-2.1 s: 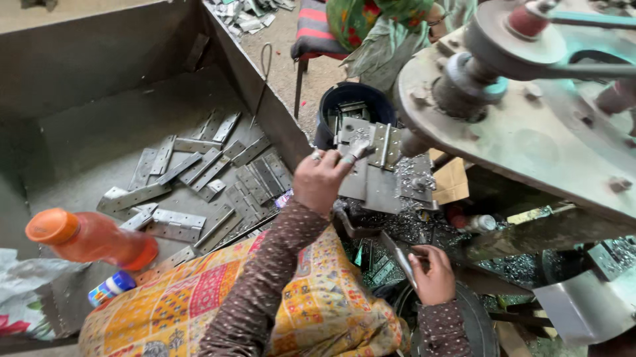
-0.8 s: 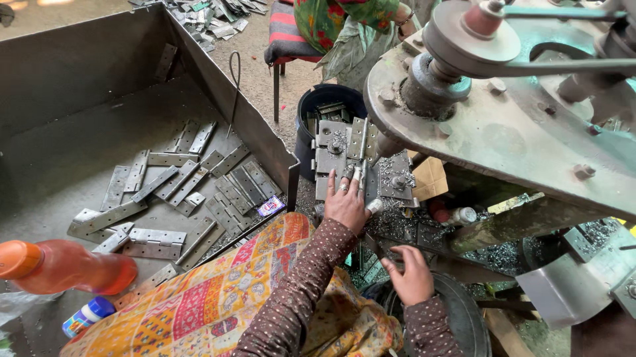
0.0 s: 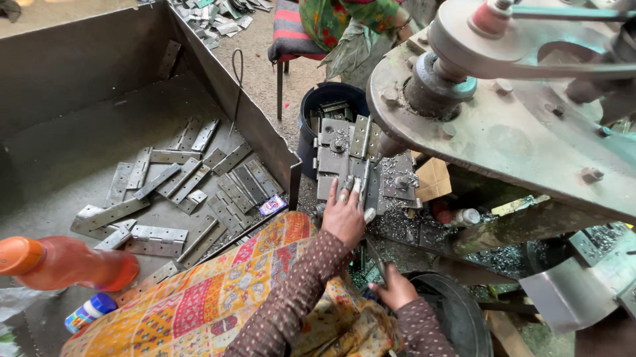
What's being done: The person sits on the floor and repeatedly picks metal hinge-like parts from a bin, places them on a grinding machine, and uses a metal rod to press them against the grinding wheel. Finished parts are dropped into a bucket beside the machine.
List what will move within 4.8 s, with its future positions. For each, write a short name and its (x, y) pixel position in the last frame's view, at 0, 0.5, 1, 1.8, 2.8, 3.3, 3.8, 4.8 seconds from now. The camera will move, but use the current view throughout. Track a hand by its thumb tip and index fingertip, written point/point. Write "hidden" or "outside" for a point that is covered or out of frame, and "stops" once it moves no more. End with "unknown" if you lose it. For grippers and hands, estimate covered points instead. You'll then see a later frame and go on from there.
steel hinge: (367, 139) (365, 133) (363, 131) (358, 126) hidden hidden hidden hidden
steel hinge: (361, 178) (362, 176) (362, 169) (360, 165) (365, 149) (367, 164) (382, 203) (367, 179)
left hand: (360, 206)/(355, 196) (359, 210)/(356, 201) (360, 198)/(356, 202) (356, 198)/(354, 200) (363, 176)/(358, 180) (363, 202)/(361, 203) (376, 213)/(374, 210) (376, 215)/(361, 199)
right hand: (371, 283)/(389, 265) (375, 272)/(395, 258) (374, 272)/(393, 257) (372, 277)/(388, 269) (376, 278)/(391, 268) (389, 265)/(399, 257) (395, 255)/(404, 245) (395, 259)/(403, 252)

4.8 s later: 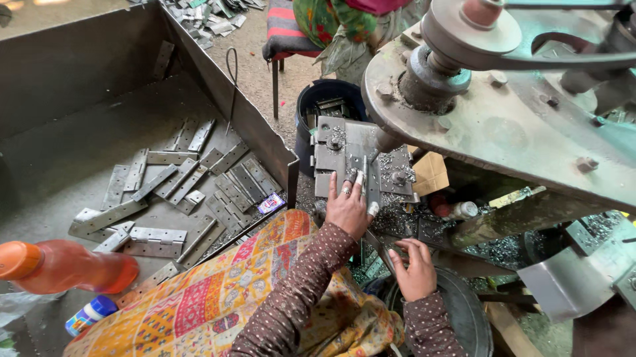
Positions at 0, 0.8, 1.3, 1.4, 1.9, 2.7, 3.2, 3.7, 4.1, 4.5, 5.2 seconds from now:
metal lever handle: (385, 254) (373, 267) (375, 264) (376, 261) (381, 267) (394, 254) (397, 257) (387, 260) (384, 260) (379, 257) (379, 249)
steel hinge: (364, 176) (362, 170) (362, 156) (364, 152) (368, 146) (363, 149) (363, 149) (363, 149) (363, 149) (358, 140) (359, 129)
steel hinge: (156, 242) (156, 242) (156, 242) (156, 242) (156, 242) (159, 219) (145, 214) (192, 204) (355, 194) (353, 183) (353, 170)
left hand: (374, 211)/(358, 195) (357, 193)/(354, 187) (362, 184)/(358, 181) (361, 187)/(356, 186) (367, 181)/(364, 181) (200, 224)/(189, 215) (186, 214)/(160, 195) (220, 212)/(224, 208) (367, 221)/(367, 212) (359, 214)/(352, 201) (356, 195)/(350, 188)
right hand: (393, 255)/(401, 247) (371, 281)/(386, 269) (369, 279)/(384, 271) (368, 279)/(383, 267) (372, 279)/(390, 267) (407, 257)/(416, 248) (405, 257)/(413, 247) (394, 257)/(400, 248) (390, 257)/(397, 249) (388, 257)/(394, 249) (374, 273)/(392, 259)

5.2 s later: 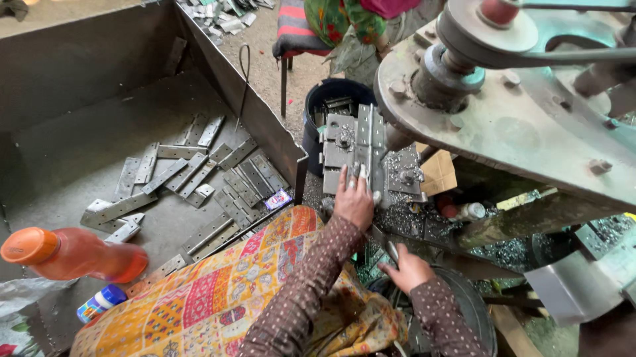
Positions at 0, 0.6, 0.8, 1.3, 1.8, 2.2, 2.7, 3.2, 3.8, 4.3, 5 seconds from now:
metal lever handle: (388, 247) (386, 252) (379, 260) (382, 255) (378, 262) (392, 251) (392, 255) (393, 254) (382, 261) (384, 251) (378, 260)
steel hinge: (368, 166) (370, 150) (371, 150) (370, 141) (368, 141) (372, 166) (392, 194) (348, 167) (371, 172) (367, 161) (371, 151)
left hand: (367, 192)/(360, 186) (368, 182)/(365, 181) (368, 186)/(364, 184) (364, 172)/(360, 176) (364, 169)/(360, 173) (371, 199)/(368, 195) (376, 201)/(375, 198) (342, 188)/(334, 169) (370, 200)/(362, 187) (366, 184)/(362, 177) (368, 185)/(364, 179)
right hand: (382, 271)/(400, 257) (378, 272)/(394, 265) (371, 279)/(386, 272) (376, 276)/(392, 274) (373, 278)/(391, 263) (398, 249)/(411, 238) (399, 246)/(412, 234) (400, 248)/(411, 237) (380, 265)/(392, 262) (379, 270)/(393, 261) (372, 276)/(387, 266)

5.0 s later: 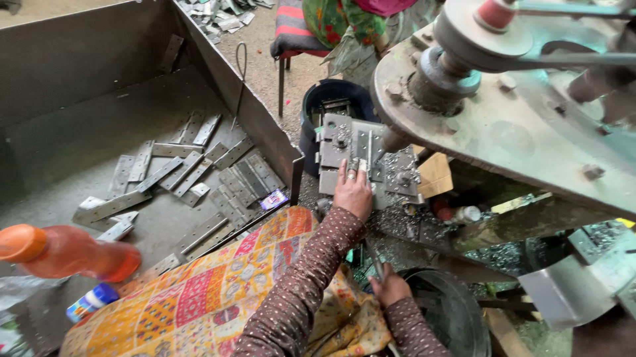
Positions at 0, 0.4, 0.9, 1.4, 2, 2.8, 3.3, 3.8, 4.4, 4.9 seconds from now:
metal lever handle: (376, 260) (378, 256) (392, 253) (390, 251) (395, 253) (392, 250) (389, 249) (382, 247) (379, 247) (380, 253)
steel hinge: (369, 150) (368, 137) (366, 142) (366, 142) (366, 142) (366, 142) (366, 142) (366, 142) (366, 142) (364, 131)
steel hinge: (205, 236) (205, 236) (205, 236) (198, 216) (186, 210) (184, 209) (174, 204) (199, 199) (359, 182) (363, 175)
left hand: (366, 184)/(362, 178) (366, 167)/(359, 170) (298, 201)/(294, 194) (198, 211)/(196, 211) (204, 205)/(197, 188) (189, 205)/(192, 200) (191, 202)/(187, 200) (208, 205)/(210, 191) (357, 213)/(343, 198) (365, 206)/(357, 201)
right hand: (370, 275)/(385, 265) (375, 269)/(389, 263) (397, 258)/(408, 247) (398, 252)/(409, 240) (403, 254)/(413, 244) (399, 253)/(407, 246) (398, 252)/(405, 246) (388, 253)/(396, 245) (384, 254)/(391, 245) (379, 264)/(392, 250)

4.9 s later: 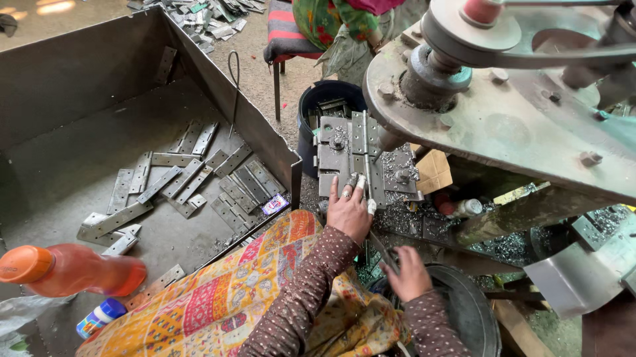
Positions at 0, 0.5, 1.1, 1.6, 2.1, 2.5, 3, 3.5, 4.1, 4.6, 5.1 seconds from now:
steel hinge: (366, 177) (363, 172) (361, 166) (365, 157) (365, 147) (365, 141) (375, 207) (335, 170) (367, 186) (369, 173) (363, 166)
left hand: (369, 207)/(359, 202) (369, 211)/(359, 204) (362, 195)/(357, 193) (365, 187)/(361, 189) (362, 180)/(360, 183) (362, 171)/(358, 178) (369, 221)/(368, 216) (366, 193)/(357, 181) (372, 211)/(360, 193) (370, 202)/(361, 192) (362, 187)/(358, 180)
right hand: (384, 264)/(396, 250) (379, 263)/(395, 249) (379, 265)/(395, 256) (382, 272)/(399, 255) (384, 276)/(397, 261) (374, 278)/(389, 267) (398, 244)/(410, 232) (398, 244)/(408, 233) (397, 247)/(406, 237) (373, 276)/(391, 264) (373, 278)/(389, 267)

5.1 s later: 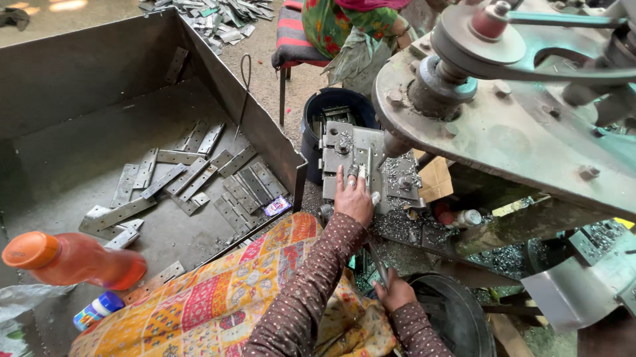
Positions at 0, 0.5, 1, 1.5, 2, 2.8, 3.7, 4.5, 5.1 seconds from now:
metal lever handle: (379, 264) (381, 264) (385, 264) (396, 259) (404, 261) (397, 257) (389, 257) (389, 253) (389, 247)
steel hinge: (368, 169) (370, 155) (371, 150) (371, 152) (371, 152) (371, 152) (371, 152) (372, 139) (372, 131)
steel hinge: (234, 213) (234, 213) (234, 213) (234, 213) (225, 208) (223, 208) (368, 211) (370, 179) (371, 172)
left hand: (366, 190)/(362, 182) (369, 189)/(364, 190) (370, 182)/(363, 184) (293, 181)/(281, 168) (244, 203)/(237, 197) (239, 211)/(241, 203) (379, 232)/(375, 214) (376, 191)/(365, 179) (372, 194)/(365, 193)
right hand: (374, 281)/(390, 271) (377, 280)/(392, 270) (380, 281)/(397, 275) (396, 280)/(407, 265) (403, 281)/(412, 261) (396, 275)/(409, 262) (384, 273)/(400, 261) (385, 274)/(401, 264) (385, 267)/(398, 258)

